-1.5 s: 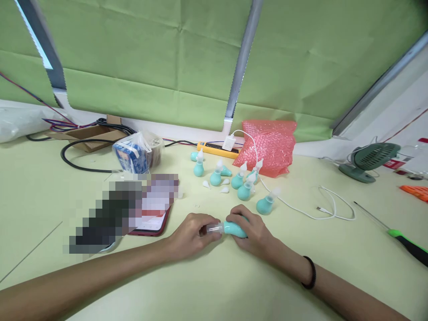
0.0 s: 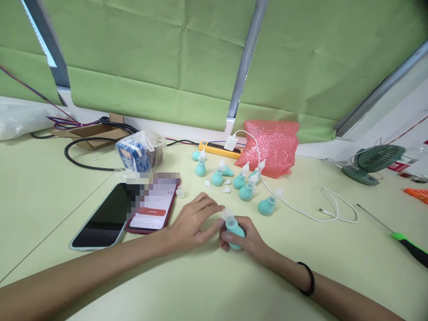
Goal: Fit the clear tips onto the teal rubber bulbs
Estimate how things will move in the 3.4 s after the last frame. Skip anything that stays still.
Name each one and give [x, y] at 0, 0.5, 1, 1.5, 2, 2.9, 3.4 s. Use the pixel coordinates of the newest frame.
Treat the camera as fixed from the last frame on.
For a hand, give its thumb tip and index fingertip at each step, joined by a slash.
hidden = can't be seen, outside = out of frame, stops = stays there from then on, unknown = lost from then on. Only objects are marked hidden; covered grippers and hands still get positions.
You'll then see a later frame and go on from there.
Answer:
teal rubber bulb: [235, 235] [239, 234] [243, 235] [244, 232] stops
clear plastic nozzle base: [228, 218] [231, 219] [237, 216] [237, 212] stops
small translucent cone tip: [207, 184] [218, 189] [234, 196] [235, 196] [237, 196] stops
left hand: [222, 222]/[228, 213] [204, 187]/[211, 189] [238, 201]/[237, 202] [238, 205]/[238, 201] [240, 202]/[240, 201] [240, 206]/[242, 204] [242, 205]/[247, 206]
right hand: [223, 236]/[225, 238] [225, 234]/[227, 236] [228, 228]/[233, 236] [230, 224]/[236, 233] [232, 223]/[236, 232] [230, 222]/[236, 232] [232, 220]/[239, 232]

